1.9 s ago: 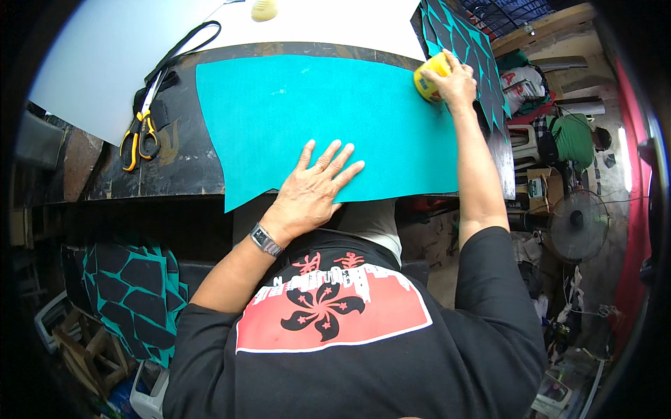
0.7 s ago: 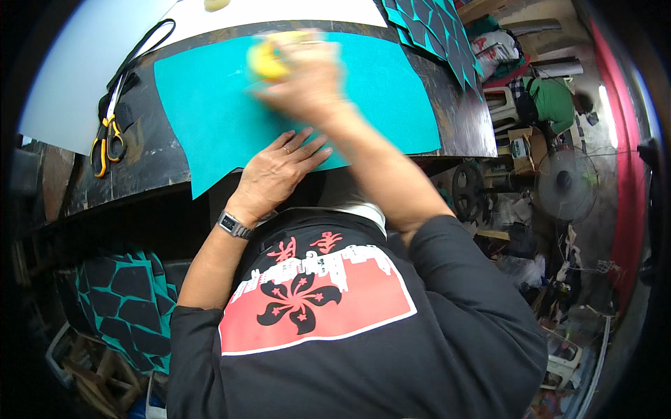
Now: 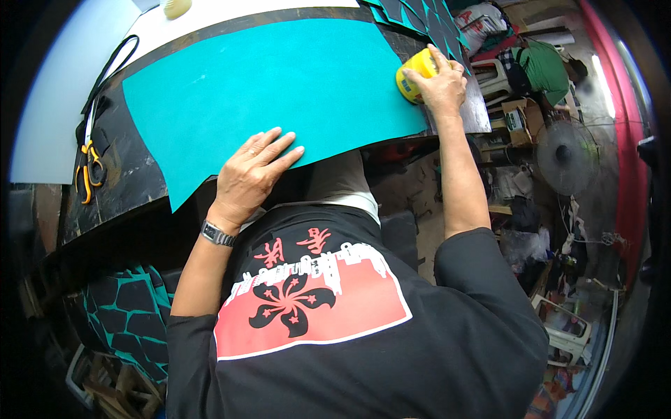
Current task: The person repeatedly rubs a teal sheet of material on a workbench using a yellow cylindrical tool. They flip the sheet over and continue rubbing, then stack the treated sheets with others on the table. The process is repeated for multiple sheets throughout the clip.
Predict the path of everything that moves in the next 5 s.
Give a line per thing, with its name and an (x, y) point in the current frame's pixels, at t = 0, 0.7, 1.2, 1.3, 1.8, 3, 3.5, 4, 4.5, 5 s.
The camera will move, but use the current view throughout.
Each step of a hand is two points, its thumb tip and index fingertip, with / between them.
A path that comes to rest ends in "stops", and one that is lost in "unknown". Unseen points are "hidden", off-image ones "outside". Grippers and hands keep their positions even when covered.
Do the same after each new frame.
yellow cylindrical jar: (417, 76) (259, 28) (223, 35) (157, 60) (162, 140) (342, 31) (455, 95) stops
large teal sheet with black patches: (267, 100) (271, 99) (257, 105) (253, 104) (264, 95) (272, 89) (288, 83) (306, 20) outside (403, 1)
left hand: (282, 162)/(299, 148) (278, 170)/(297, 136) (289, 170)/(303, 138) (289, 170)/(302, 140) (297, 170)/(302, 130) (275, 176)/(270, 109) (262, 156)/(271, 125) (283, 36)/(341, 23) (309, 178)/(319, 170) (312, 188)/(317, 179)
right hand: (397, 71)/(422, 44) (244, 41)/(257, 5) (208, 43)/(218, 5) (151, 68)/(149, 32) (181, 165)/(135, 138) (329, 39)/(338, 2) (439, 91)/(479, 66) (418, 69)/(410, 41) (464, 3)/(469, 12) (435, 27)/(444, 32)

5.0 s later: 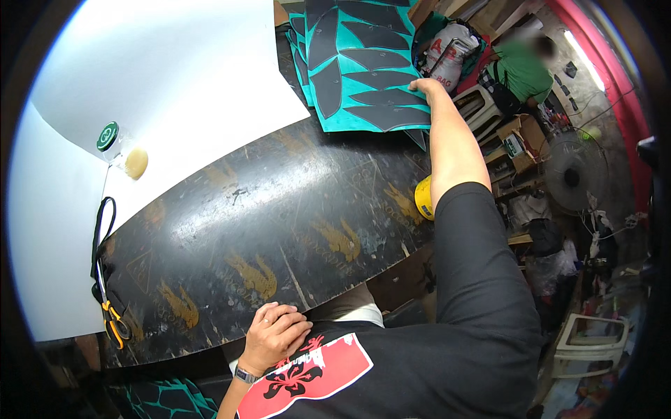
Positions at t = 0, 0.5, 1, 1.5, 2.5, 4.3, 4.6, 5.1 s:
yellow cylindrical jar: (426, 198) (426, 198) (434, 196) (442, 179) (441, 172) (287, 154) (361, 257) (255, 156)
squarish teal sheet with black patches: (163, 401) (163, 401) (163, 401) outside outside (269, 272) (263, 267) (260, 263)
left hand: (305, 331)/(307, 325) (305, 329)/(306, 324) (288, 334)/(289, 329) (191, 397)/(173, 400) outside (306, 278)/(292, 247) (306, 275)/(288, 244) (290, 285)/(275, 248)
right hand: (405, 88)/(416, 87) (415, 68)/(426, 51) (434, 166)/(443, 137) (439, 147)/(459, 127) (439, 152)/(451, 124) (269, 143)/(271, 117) (351, 249)/(354, 195) (239, 141)/(246, 104)

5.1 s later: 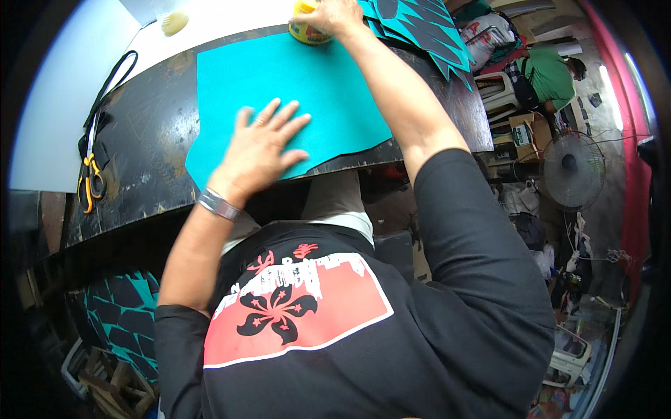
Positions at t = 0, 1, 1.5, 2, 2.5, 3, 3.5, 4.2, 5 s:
yellow cylindrical jar: (309, 23) (276, 85) (266, 27) (226, 165) (383, 120) (209, 150) (210, 43) (216, 56) (220, 107)
squarish teal sheet with black patches: (285, 107) (273, 111) (272, 110) (275, 113) (277, 111) (280, 106) (266, 116) (277, 115) (282, 107)
left hand: (301, 151)/(298, 111) (233, 126)/(227, 94) (225, 121)/(225, 94) (221, 110)/(227, 85) (228, 111)/(235, 94) (318, 176)/(330, 147) (326, 197)/(342, 153) (321, 189)/(332, 152) (193, 140)/(198, 117)
right hand: (292, 16)/outside (269, 109)/(266, 53) (252, 38)/outside (224, 206)/(178, 156) (368, 131)/(388, 78) (217, 184)/(177, 133) (186, 59)/(188, 40) (206, 78)/(215, 31) (220, 139)/(212, 77)

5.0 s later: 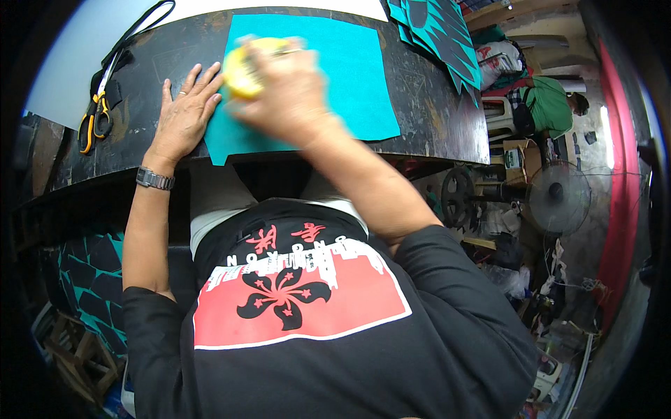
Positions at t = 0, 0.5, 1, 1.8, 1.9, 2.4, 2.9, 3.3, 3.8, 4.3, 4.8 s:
yellow cylindrical jar: (250, 71) (386, 108) (343, 115) (385, 83) (401, 83) (193, 28) (429, 76) (449, 84) stops
squarish teal sheet with black patches: (306, 86) (296, 86) (292, 88) (298, 87) (303, 84) (299, 80) (302, 84) (295, 62) outside (354, 14) (430, 16)
left hand: (211, 100)/(220, 79) (214, 98)/(219, 71) (209, 99)/(214, 71) (212, 106)/(222, 75) (250, 134)/(265, 97) (286, 163)/(306, 128) (281, 161)/(298, 121) (205, 71)/(226, 55) unknown
right hand: (244, 101)/(254, 38) (366, 120)/(392, 72) (329, 144)/(343, 84) (366, 89)/(399, 53) (382, 81)/(417, 51) (188, 53)/(203, 5) (413, 72)/(447, 53) (468, 92)/(492, 76) (379, 96)/(385, 61) (445, 41)/(458, 32) (450, 59)/(449, 64)

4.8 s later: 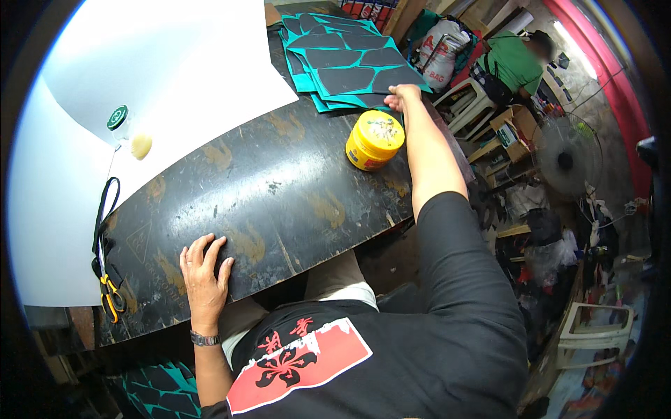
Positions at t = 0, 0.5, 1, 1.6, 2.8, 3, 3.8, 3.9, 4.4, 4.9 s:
yellow cylindrical jar: (374, 140) (360, 150) (377, 140) (383, 129) (408, 212) (367, 287) (292, 180) (293, 235) (254, 186) (227, 251)
tapered teal sheet with black patches: (159, 393) (159, 393) (174, 418) (174, 417) (263, 219) (262, 217) (257, 239) (253, 236) (247, 242) (233, 245)
left hand: (228, 262)/(221, 241) (219, 261)/(217, 250) (195, 374)/(178, 381) (198, 391)/(179, 396) (161, 187)/(164, 172) (213, 177)/(194, 154) (280, 229)/(270, 198) (280, 229)/(270, 199) (273, 225)/(260, 196) (239, 224)/(225, 195)
right hand: (389, 86)/(391, 91) (367, 114)/(379, 92) (399, 90)/(397, 83) (401, 83)/(395, 77) (407, 158)/(443, 123) (385, 197)/(418, 139) (298, 144)/(305, 103) (307, 194)/(309, 140) (262, 146)/(271, 108) (262, 205)/(257, 151)

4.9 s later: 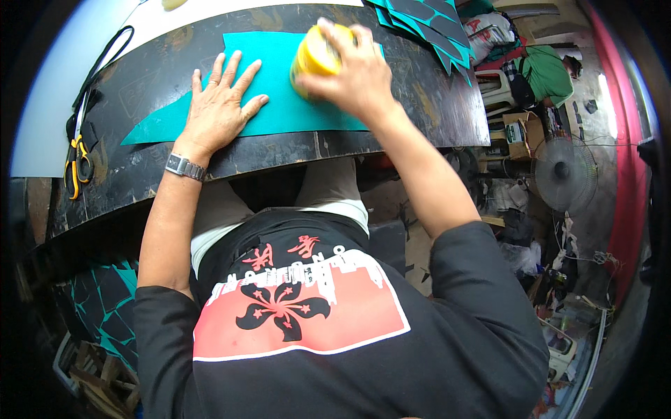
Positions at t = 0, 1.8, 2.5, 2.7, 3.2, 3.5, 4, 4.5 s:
yellow cylindrical jar: (320, 63) (229, 92) (333, 86) (335, 35) (153, 124) (193, 110) (208, 76) (230, 63)
tapered teal sheet with black patches: (278, 92) (282, 92) (262, 90) (262, 87) (273, 80) (294, 78) (266, 96) (266, 93)
left hand: (259, 98)/(254, 63) (206, 95)/(213, 68) (302, 143)/(300, 107) (309, 154)/(313, 118) (306, 141)/(310, 107) (314, 148)/(309, 112) (316, 151)/(311, 113) (185, 120)/(179, 90)
right hand: (301, 79)/(322, 24) (225, 123)/(221, 52) (324, 105)/(349, 47) (310, 39)/outside (168, 155)/(123, 117) (202, 140)/(155, 93) (209, 101)/(181, 46) (224, 92)/(213, 29)

